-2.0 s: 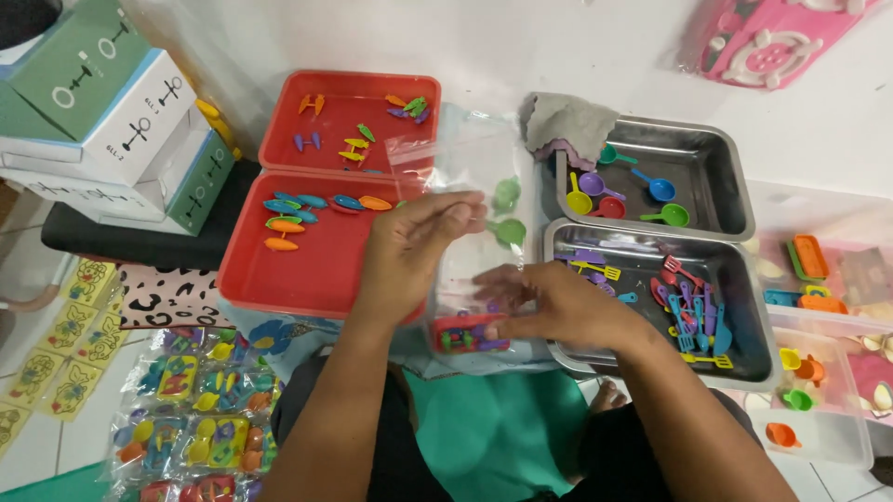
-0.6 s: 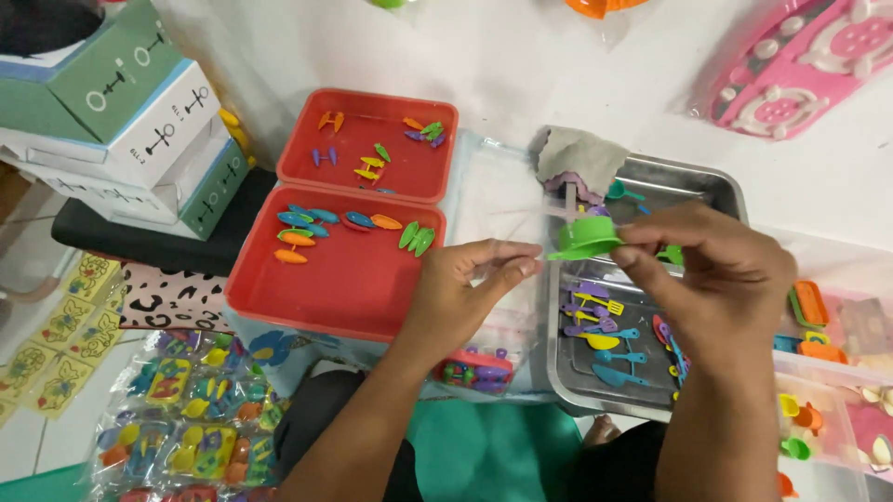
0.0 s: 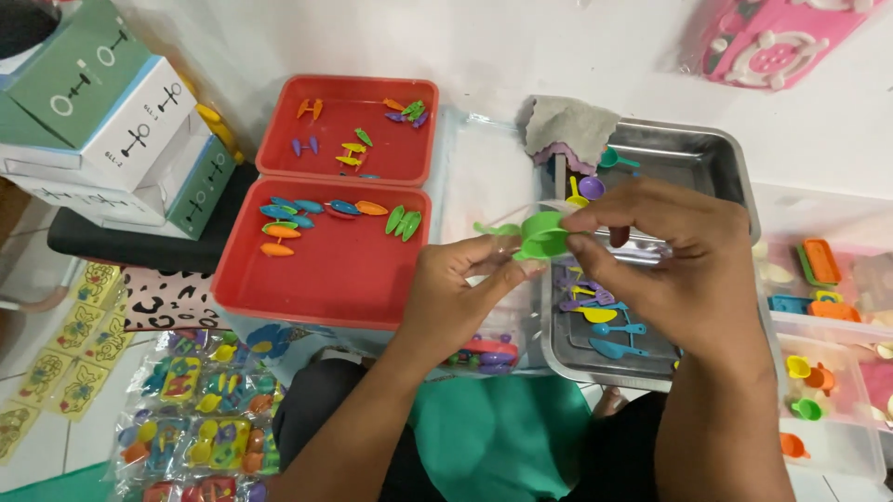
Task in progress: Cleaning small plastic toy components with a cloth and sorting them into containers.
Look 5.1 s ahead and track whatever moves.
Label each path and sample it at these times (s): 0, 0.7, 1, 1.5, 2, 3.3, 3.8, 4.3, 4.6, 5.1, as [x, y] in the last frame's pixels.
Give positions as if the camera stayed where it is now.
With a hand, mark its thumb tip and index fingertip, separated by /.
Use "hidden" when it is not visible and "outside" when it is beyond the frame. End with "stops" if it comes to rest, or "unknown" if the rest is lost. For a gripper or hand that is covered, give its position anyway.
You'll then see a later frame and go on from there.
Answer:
clear plastic bag of toy kitchenware: [505, 286] [498, 290] [498, 291] [473, 283] [526, 254] [549, 192] [640, 236] [631, 239] [619, 236] [606, 233]
left hand: [525, 273]/[529, 246] [542, 285]/[535, 269] [527, 269]/[534, 238] [456, 207]/[472, 189] [523, 299]/[521, 220] [497, 258]/[496, 228] [548, 292]/[548, 261] [543, 294]/[546, 262] stops
right hand: [574, 253]/[570, 223] [563, 272]/[550, 243] [546, 261]/[532, 222] [492, 321]/[475, 274] [544, 275]/[533, 242] [650, 169]/[657, 147] outside [840, 171]/outside [790, 178]/[851, 160] [813, 176]/[862, 113]

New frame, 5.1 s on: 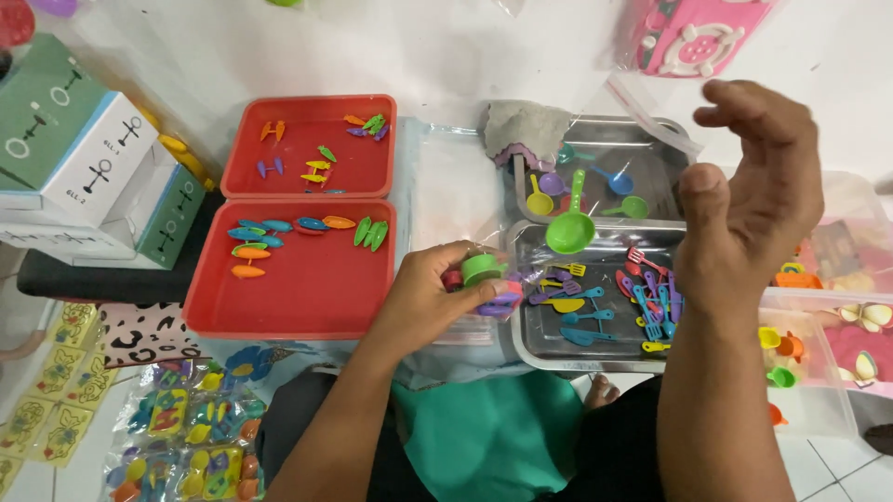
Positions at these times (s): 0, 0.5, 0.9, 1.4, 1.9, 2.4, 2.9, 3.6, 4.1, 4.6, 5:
clear plastic bag of toy kitchenware: [544, 230] [529, 228] [516, 243] [511, 217] [499, 247] [483, 248] [474, 259] [484, 255] [521, 261] [486, 224] [490, 226]
left hand: [492, 293]/[496, 269] [497, 290]/[496, 265] [499, 291]/[499, 269] [481, 269]/[479, 248] [463, 249]/[478, 223] [437, 229]/[455, 214] [432, 226]/[411, 189] [439, 241]/[440, 235] [513, 308]/[513, 258] [482, 264]/[475, 232] [494, 267]/[479, 237]
right hand: [687, 163]/[721, 105] [583, 184]/[574, 165] [574, 189]/[571, 134] [550, 215]/[548, 206] [533, 227]/[531, 216] [533, 230]/[530, 211] [519, 244]/[527, 202] [528, 240]/[530, 225] [563, 205]/[569, 188] [584, 213]/[532, 206] [516, 280]/[516, 246]

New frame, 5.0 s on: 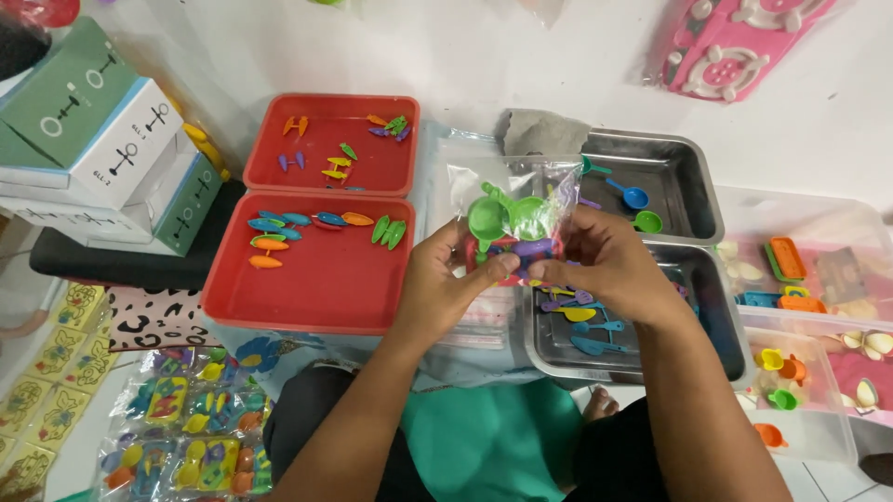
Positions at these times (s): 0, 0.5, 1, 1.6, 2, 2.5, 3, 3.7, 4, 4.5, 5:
clear plastic bag of toy kitchenware: [512, 226] [507, 232] [488, 247] [470, 255] [480, 262] [485, 233] [506, 210] [337, 249] outside outside outside
left hand: [515, 266]/[500, 236] [512, 259]/[488, 261] [409, 236]/[491, 211] [433, 227]/[495, 198] [465, 241]/[495, 196] [461, 229]/[492, 210] [526, 256]/[503, 209] [371, 302]/[340, 256] outside outside outside
right hand: [534, 280]/[535, 247] [538, 275]/[530, 244] [524, 281]/[533, 200] [428, 314]/[445, 213] [437, 321]/[456, 207] [522, 255]/[521, 209] [539, 239]/[537, 216] [583, 204]/[581, 164] [434, 371]/[394, 349] [342, 453]/[334, 446] [350, 437]/[347, 435]

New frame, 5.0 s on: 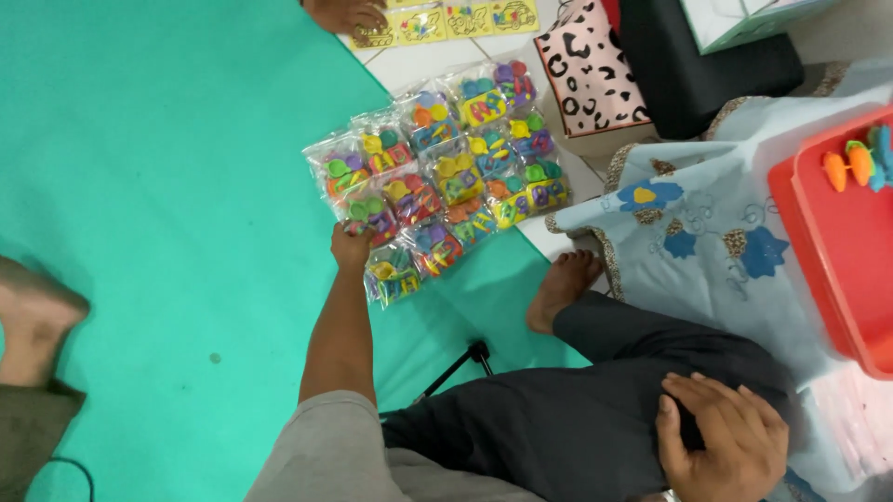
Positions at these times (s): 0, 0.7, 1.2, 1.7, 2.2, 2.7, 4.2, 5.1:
left hand: [372, 231]/[352, 223] [400, 204]/[362, 177] outside outside outside outside outside outside
right hand: [671, 394]/[672, 392] [763, 483]/[799, 455] outside outside outside outside outside outside

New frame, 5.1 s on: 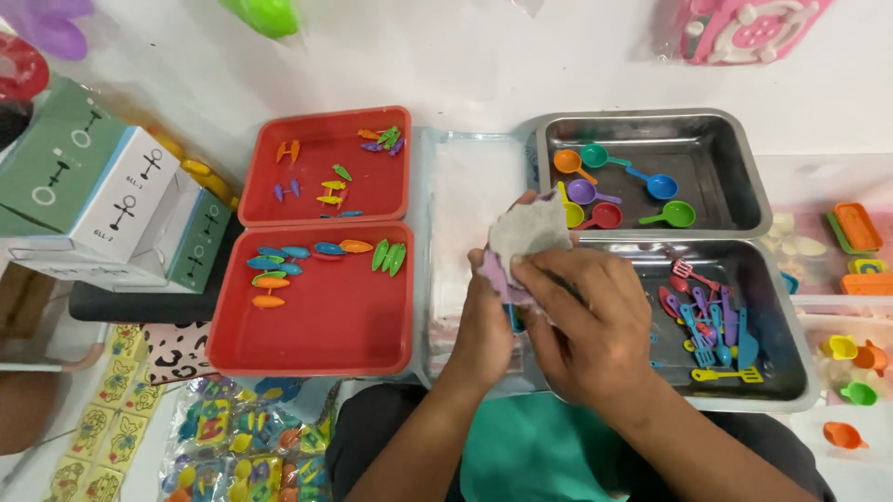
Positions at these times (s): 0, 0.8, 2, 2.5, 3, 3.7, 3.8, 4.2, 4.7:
blue toy stove with yellow burners: [513, 300] [514, 273] [513, 283] [529, 304] [465, 242] [441, 250] [445, 248] [481, 241] [549, 295]
grey and purple cloth: [526, 247] [538, 254] [559, 234] [539, 256] [493, 280] [474, 292] [476, 287] [495, 284] [597, 274]
left hand: [475, 263]/[523, 227] [481, 254]/[507, 195] [474, 247]/[528, 202] [509, 254]/[558, 284] [420, 226]/[462, 185] [378, 245]/[446, 192] [392, 248]/[457, 195] [412, 248]/[481, 197] [471, 237]/[544, 232]
right hand: [531, 304]/[517, 266] [540, 281]/[538, 266] [548, 282]/[540, 254] [549, 275]/[539, 249] [506, 322]/[492, 311] [499, 357]/[447, 297] [503, 350]/[453, 287] [499, 343]/[467, 281] [568, 303]/[564, 259]

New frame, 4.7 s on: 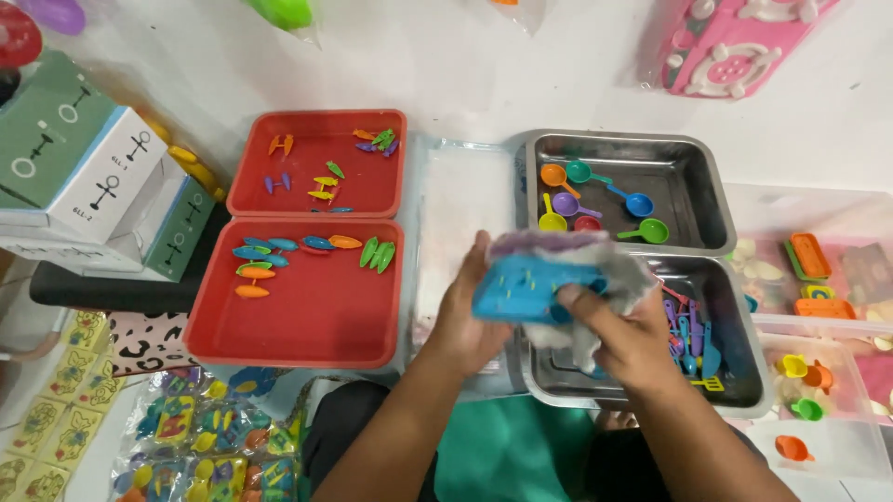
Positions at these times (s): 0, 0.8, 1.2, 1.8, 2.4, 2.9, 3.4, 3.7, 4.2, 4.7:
blue toy stove with yellow burners: [537, 290] [510, 388] [503, 390] [507, 382] [467, 224] [474, 223] [481, 222] [455, 231] [441, 243] [427, 255]
grey and purple cloth: [579, 279] [540, 362] [531, 360] [534, 351] [501, 271] [514, 257] [509, 271] [469, 298] [501, 251] [452, 315]
left hand: [466, 231]/[535, 231] [549, 278]/[561, 301] [538, 294]/[551, 305] [541, 277]/[559, 279] [445, 239]/[462, 191] [533, 258]/[536, 293] [451, 222]/[484, 194] [393, 222]/[441, 183] [479, 227]/[516, 208] [342, 233]/[423, 193]
right hand: [555, 298]/[553, 256] [544, 372]/[520, 360] [549, 386]/[512, 363] [540, 368]/[527, 350] [501, 303]/[490, 261] [531, 273]/[506, 234] [537, 291]/[488, 255] [493, 324]/[448, 292] [520, 286]/[492, 245] [477, 332]/[452, 314]

